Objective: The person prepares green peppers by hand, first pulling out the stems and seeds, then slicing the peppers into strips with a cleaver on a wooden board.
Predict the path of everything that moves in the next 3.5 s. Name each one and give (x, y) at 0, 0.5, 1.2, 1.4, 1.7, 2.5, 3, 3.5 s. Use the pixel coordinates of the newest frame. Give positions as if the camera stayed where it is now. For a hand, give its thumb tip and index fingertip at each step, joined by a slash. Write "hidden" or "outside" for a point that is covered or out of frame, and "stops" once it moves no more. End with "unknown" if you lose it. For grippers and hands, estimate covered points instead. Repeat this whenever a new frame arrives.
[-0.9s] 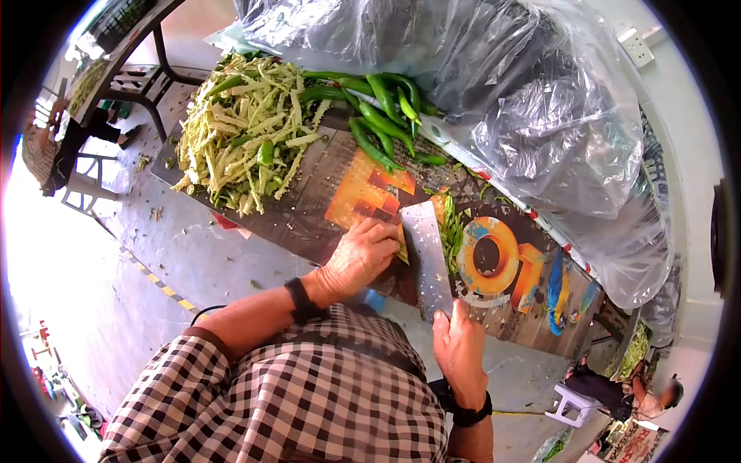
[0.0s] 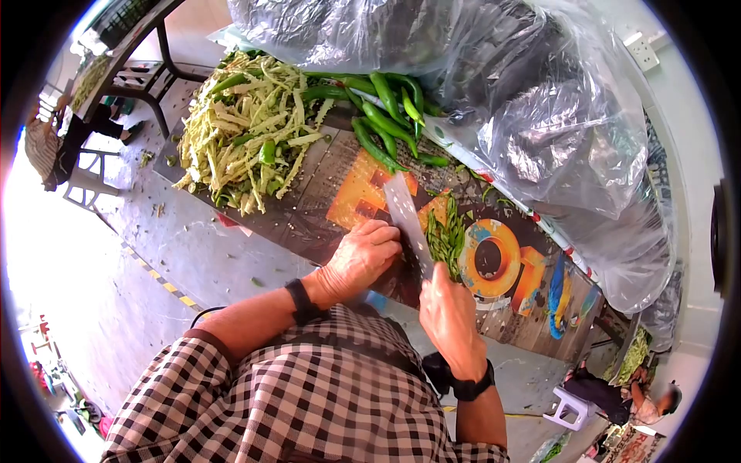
steel cleaver: (411, 230) (430, 268) (407, 233) (407, 228) (439, 267) (420, 261) (410, 229) (434, 260)
right hand: (425, 284)/(435, 277) (439, 319)/(448, 311) (419, 288)/(429, 287) (419, 281)/(430, 280) (442, 316)/(453, 310) (433, 313)/(439, 308) (420, 282)/(430, 271) (440, 307)/(451, 299)

